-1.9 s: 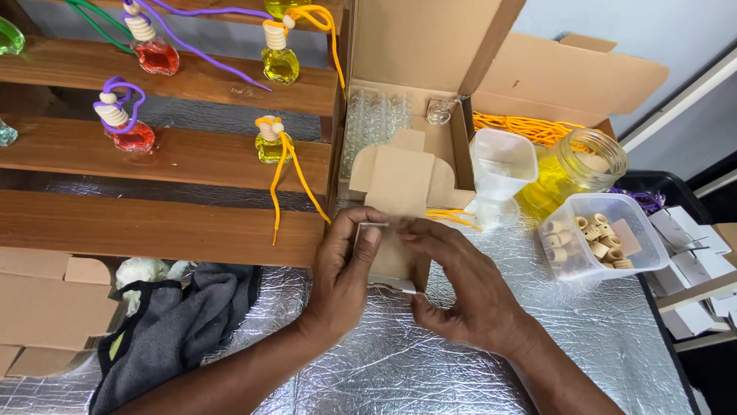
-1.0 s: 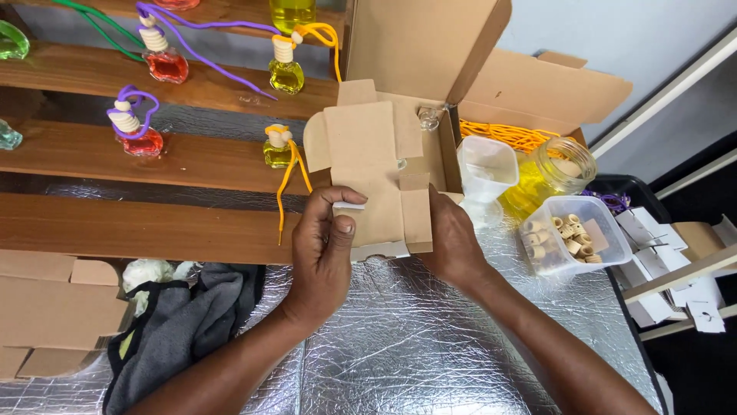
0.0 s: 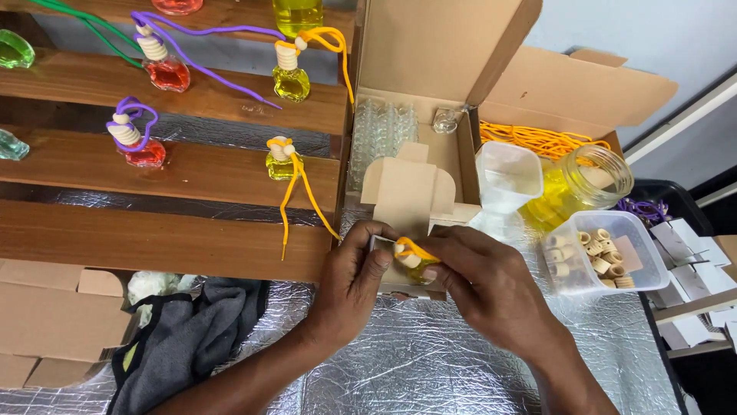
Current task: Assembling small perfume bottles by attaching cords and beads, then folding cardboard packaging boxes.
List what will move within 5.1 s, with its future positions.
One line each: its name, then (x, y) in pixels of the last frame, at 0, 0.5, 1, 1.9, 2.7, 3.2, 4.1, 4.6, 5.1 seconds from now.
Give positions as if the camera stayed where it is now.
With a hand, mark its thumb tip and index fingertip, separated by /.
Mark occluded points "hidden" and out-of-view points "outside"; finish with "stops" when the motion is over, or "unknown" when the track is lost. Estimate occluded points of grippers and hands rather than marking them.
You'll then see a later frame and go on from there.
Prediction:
yellow perfume bottle with orange cord: (415, 261) (406, 278) (405, 268) (405, 263) (396, 251) (401, 266) stops
left hand: (385, 249)/(395, 241) (407, 259)/(404, 250) (394, 247)/(393, 242) (386, 237)/(392, 237) (397, 251)/(396, 245) (395, 247)/(397, 243) stops
right hand: (436, 266)/(417, 243) (413, 277)/(402, 268) (443, 248)/(438, 244) (456, 297)/(434, 279) (400, 285)/(393, 278) (456, 304)/(439, 292) (445, 299)/(435, 293) (446, 298)/(436, 293) (448, 307)/(439, 292)

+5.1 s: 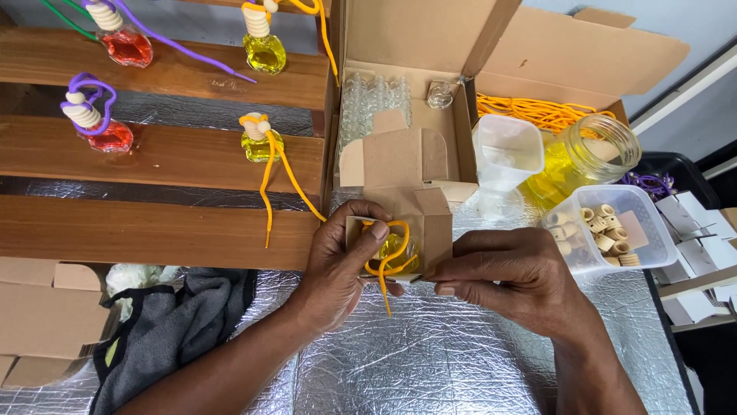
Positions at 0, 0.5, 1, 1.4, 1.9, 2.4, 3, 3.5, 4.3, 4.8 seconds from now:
small folding cardboard box: (396, 205) (397, 205) (394, 202) (393, 203) (389, 209) (393, 210) (390, 213) (387, 210) (380, 203) (380, 205)
left hand: (382, 231)/(385, 221) (383, 232)/(384, 222) (380, 232)/(381, 218) (382, 231)/(383, 220) (388, 231)/(387, 226) (395, 240)/(391, 230) (388, 233)/(375, 225) (404, 242)/(397, 231) (402, 231)/(392, 226) (401, 231)/(391, 226)
right hand: (442, 294)/(433, 278) (440, 297)/(430, 282) (445, 294)/(432, 279) (443, 294)/(432, 281) (419, 290)/(433, 198) (411, 293)/(399, 216) (392, 311)/(392, 213) (396, 301)/(416, 193) (391, 321)/(409, 274) (411, 273)/(410, 272)

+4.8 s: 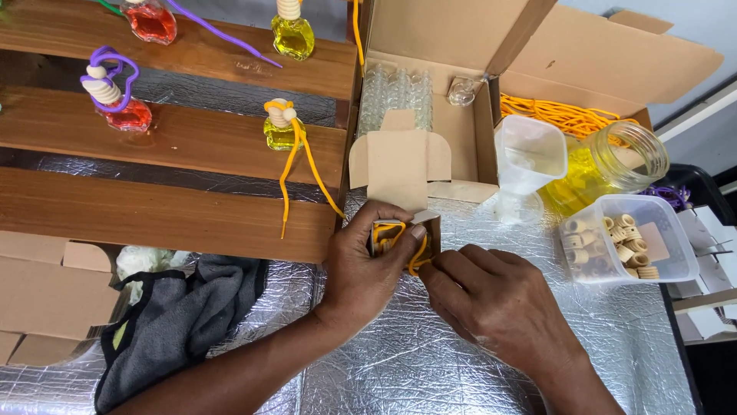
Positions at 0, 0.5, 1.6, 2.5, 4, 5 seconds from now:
small folding cardboard box: (401, 202) (406, 210) (405, 214) (409, 247) (427, 239) (446, 243)
yellow perfume bottle with orange cord: (397, 241) (395, 249) (406, 258) (412, 274) (424, 238) (439, 256)
left hand: (420, 230)/(411, 224) (423, 242)/(414, 237) (421, 245)/(415, 229) (421, 252)/(414, 235) (427, 256)/(411, 200) (441, 288)/(434, 218)
right hand: (431, 273)/(429, 272) (432, 262)/(425, 258) (435, 241)/(432, 232) (443, 250)/(442, 230) (513, 261)/(448, 214) (500, 256)/(465, 227)

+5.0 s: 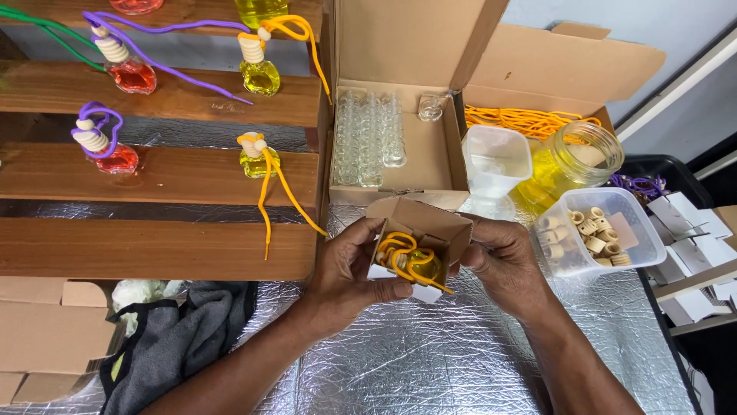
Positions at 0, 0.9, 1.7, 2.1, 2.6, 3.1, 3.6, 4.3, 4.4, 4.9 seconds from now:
small folding cardboard box: (419, 248) (420, 246) (406, 248) (400, 242) (399, 242) (409, 246) (435, 295) (436, 298) (435, 298) (442, 301)
yellow perfume bottle with orange cord: (412, 261) (413, 260) (399, 251) (399, 242) (398, 242) (400, 245) (433, 295) (432, 296) (431, 298) (436, 301)
left hand: (416, 290)/(406, 226) (420, 289)/(406, 211) (409, 276)/(393, 207) (400, 263)/(385, 220) (403, 265)/(387, 207) (410, 271)/(396, 212) (432, 323)/(435, 259) (430, 325)/(438, 259) (432, 326)/(435, 270) (431, 331)/(443, 266)
right hand: (469, 255)/(437, 232) (477, 248)/(436, 242) (439, 270)/(411, 220) (435, 291)/(445, 218) (440, 267)/(437, 256) (426, 285)/(427, 255) (434, 273)/(415, 233) (431, 272)/(403, 257) (435, 279)/(400, 265) (442, 277)/(407, 257)

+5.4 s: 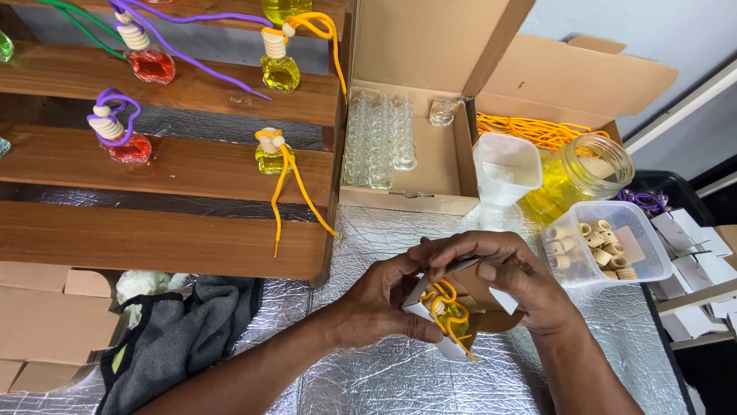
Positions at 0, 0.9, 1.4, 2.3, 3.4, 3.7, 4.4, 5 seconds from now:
small folding cardboard box: (461, 303) (442, 303) (442, 282) (424, 265) (431, 249) (432, 249) (436, 250) (425, 248)
yellow perfume bottle with orange cord: (447, 311) (436, 301) (421, 270) (423, 263) (429, 263) (430, 263) (431, 266) (420, 249)
left hand: (440, 338)/(458, 273) (441, 327)/(440, 274) (433, 301)/(435, 250) (414, 274)/(423, 229) (427, 278)/(427, 210) (420, 281)/(426, 217) (425, 288)/(434, 228) (415, 268)/(408, 202)
right hand: (478, 271)/(435, 266) (433, 286)/(417, 261) (479, 252)/(450, 257) (452, 282)/(440, 236) (467, 247)/(450, 227) (478, 254)/(456, 232) (478, 258)/(469, 254) (454, 262)/(448, 236)

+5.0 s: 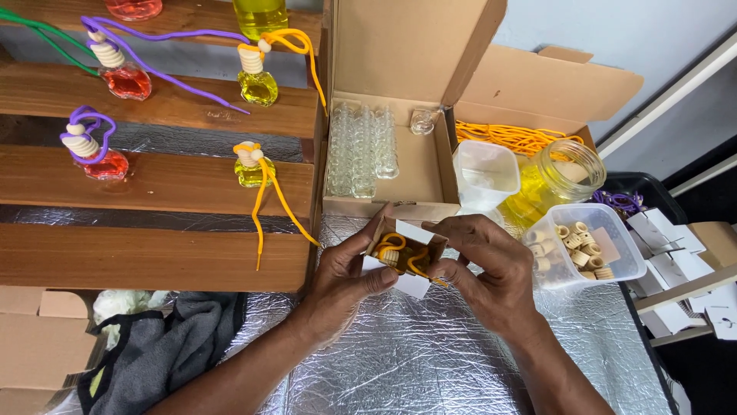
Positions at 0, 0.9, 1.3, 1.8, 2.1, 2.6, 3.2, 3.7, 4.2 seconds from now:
small folding cardboard box: (405, 255) (394, 247) (396, 248) (395, 248) (390, 248) stops
yellow perfume bottle with orange cord: (402, 256) (374, 243) (382, 251) (381, 251) (376, 246) hidden hidden hidden hidden
left hand: (397, 275)/(389, 210) (392, 267)/(382, 216) (399, 274)/(385, 221) (399, 270)/(385, 222) (395, 267)/(380, 221) (394, 270)/(379, 228) stops
right hand: (433, 267)/(427, 242) (426, 267)/(430, 259) (423, 259)/(428, 254) (410, 280)/(426, 279) (420, 268)/(421, 255) (393, 289)/(398, 239) (428, 254)/(426, 244) (429, 259)/(421, 249) (415, 280)/(412, 254)

